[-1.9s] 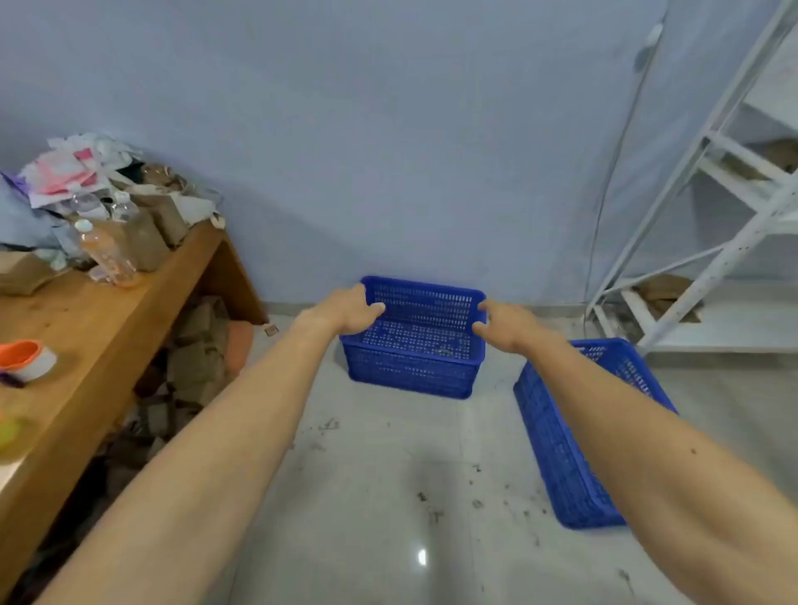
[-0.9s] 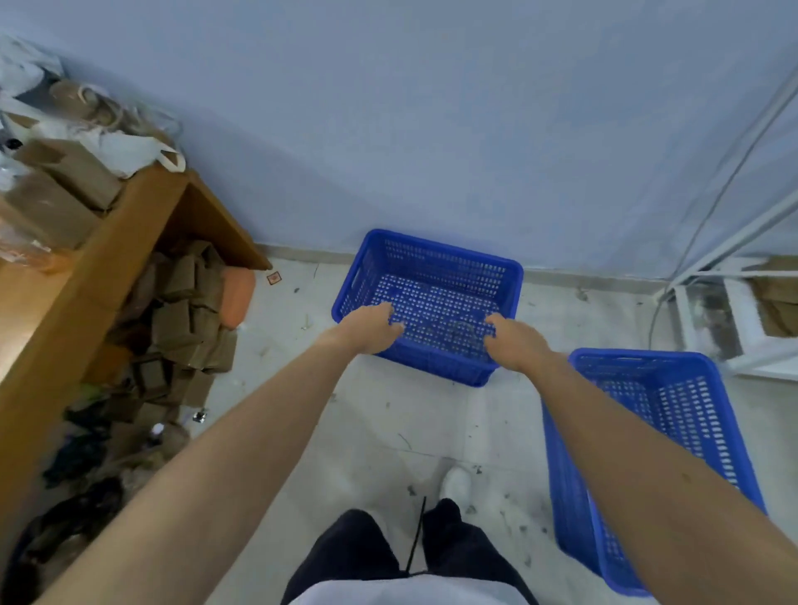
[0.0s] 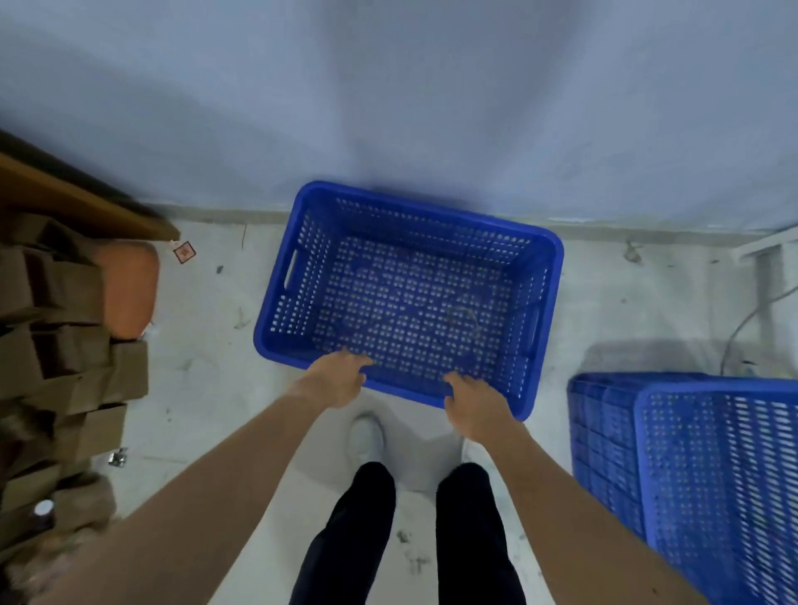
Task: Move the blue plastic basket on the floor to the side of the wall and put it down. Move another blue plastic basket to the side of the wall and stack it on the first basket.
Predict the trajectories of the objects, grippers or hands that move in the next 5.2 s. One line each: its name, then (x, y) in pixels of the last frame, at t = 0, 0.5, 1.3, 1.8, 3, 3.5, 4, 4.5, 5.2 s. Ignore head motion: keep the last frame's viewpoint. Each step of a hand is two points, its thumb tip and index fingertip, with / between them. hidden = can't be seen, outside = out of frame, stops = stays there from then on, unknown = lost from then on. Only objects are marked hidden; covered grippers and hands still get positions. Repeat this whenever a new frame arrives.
dark blue plastic basket: (410, 302) (408, 304) (418, 282) (416, 282) (409, 262) stops
lighter blue plastic basket: (704, 486) (704, 486) (704, 486) (704, 486) (704, 486) (704, 486) (704, 486) (704, 486) (664, 488)
left hand: (362, 374)/(372, 361) (364, 384)/(371, 367) (380, 368)/(378, 360) (388, 349)/(390, 332) (775, 354)/(703, 334) outside outside outside (673, 532)/(650, 526)
right hand: (449, 395)/(446, 381) (449, 399)/(448, 388) (468, 375)/(464, 358) (471, 363)/(474, 356) outside outside outside outside outside

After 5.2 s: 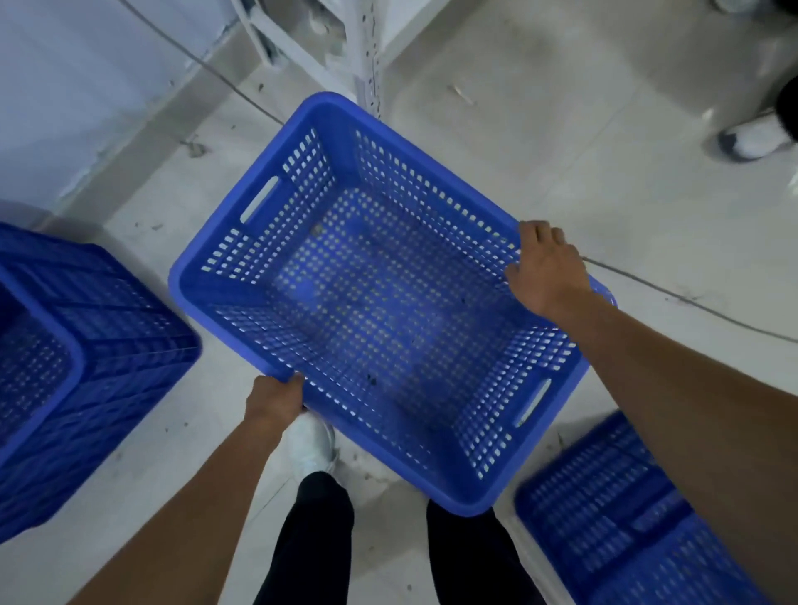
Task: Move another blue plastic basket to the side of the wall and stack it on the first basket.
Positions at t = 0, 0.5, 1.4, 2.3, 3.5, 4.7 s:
lighter blue plastic basket: (384, 306) (389, 312) (306, 356) outside outside outside
left hand: (300, 374)/(293, 386) (300, 375)/(298, 370) outside unknown
right hand: (515, 265)/(526, 225) (517, 234)/(526, 226) outside unknown

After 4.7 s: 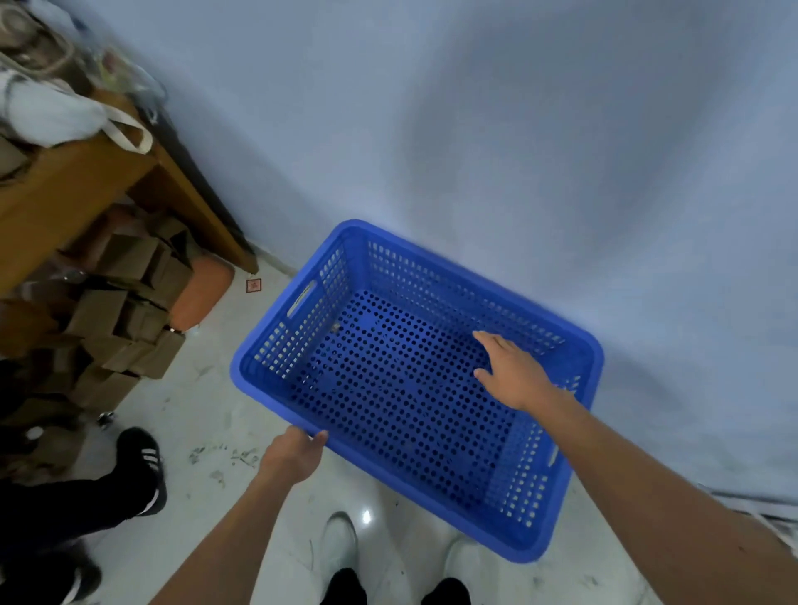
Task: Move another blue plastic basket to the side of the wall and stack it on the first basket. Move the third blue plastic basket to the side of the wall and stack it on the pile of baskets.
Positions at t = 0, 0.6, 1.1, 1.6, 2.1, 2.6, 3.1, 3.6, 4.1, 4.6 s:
lighter blue plastic basket: (415, 387) (397, 384) (417, 370) (411, 359) (426, 349) (441, 350) (444, 350) (440, 343) stops
left hand: (322, 428)/(307, 434) (314, 431)/(321, 406) (314, 431)/(329, 422) (325, 440)/(343, 423) (318, 426)/(335, 409) (319, 426)/(333, 411) (316, 457)/(335, 421) (353, 588)/(364, 515) outside unknown
right hand: (475, 370)/(476, 331) (429, 471)/(441, 421) (398, 489)/(405, 473) (417, 507)/(415, 475) (395, 478)/(412, 466) (399, 481)/(419, 466) (407, 498)/(420, 486) outside outside unknown

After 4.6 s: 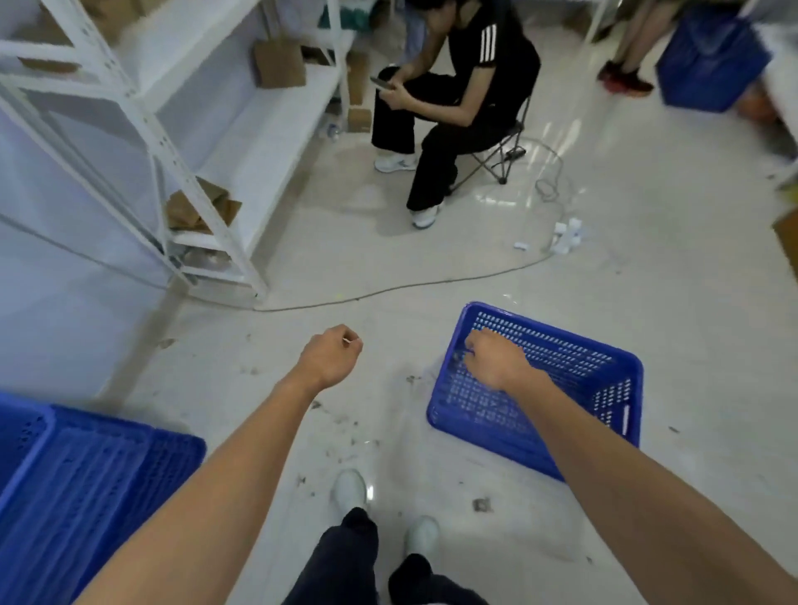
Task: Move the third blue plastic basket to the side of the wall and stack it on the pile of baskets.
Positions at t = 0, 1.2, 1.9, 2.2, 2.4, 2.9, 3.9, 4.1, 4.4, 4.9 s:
blue plastic basket: (542, 393) (542, 393) (535, 391) (535, 390) (538, 387) (548, 355) (158, 470) (68, 483) outside outside
left hand: (357, 341)/(358, 348) (546, 414)/(542, 433) (502, 433)/(501, 436) (504, 434)/(504, 434) (507, 435)/(507, 435) (489, 415)/(489, 412) outside outside outside outside
right hand: (472, 352)/(474, 355) (607, 376)/(603, 367) (568, 349)/(567, 333) (567, 342)/(565, 334) (578, 333)/(576, 328) (585, 276)/(586, 272) (114, 277)/(134, 267) outside outside outside

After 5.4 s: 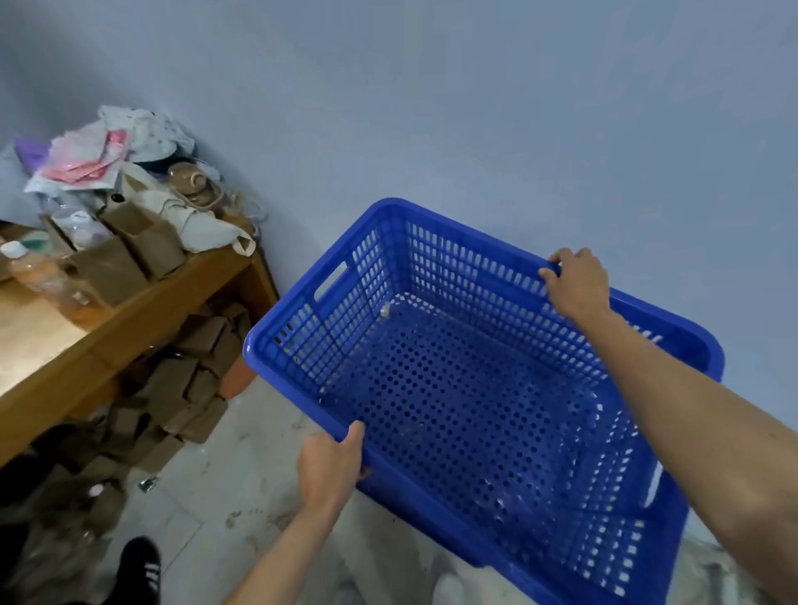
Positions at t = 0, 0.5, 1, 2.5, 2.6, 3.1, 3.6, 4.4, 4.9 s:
blue plastic basket: (480, 405) (496, 390) (500, 389) (476, 373) (477, 374) (487, 380) (488, 379) (494, 388) (491, 400)
left hand: (354, 428)/(357, 466) (398, 415)/(409, 441) (422, 400)/(415, 414) (366, 395)/(376, 386) (364, 386)/(376, 379) (366, 394)/(379, 389) (370, 405)/(389, 387) (374, 398)/(320, 325) (371, 388)/(313, 349)
right hand: (545, 269)/(556, 267) (548, 274)/(557, 273) (545, 270)/(555, 271) (512, 489)/(545, 499) (533, 495)/(558, 496) (546, 501)/(573, 509) (543, 499)/(570, 503) (565, 495)/(631, 486) (570, 503)/(652, 499)

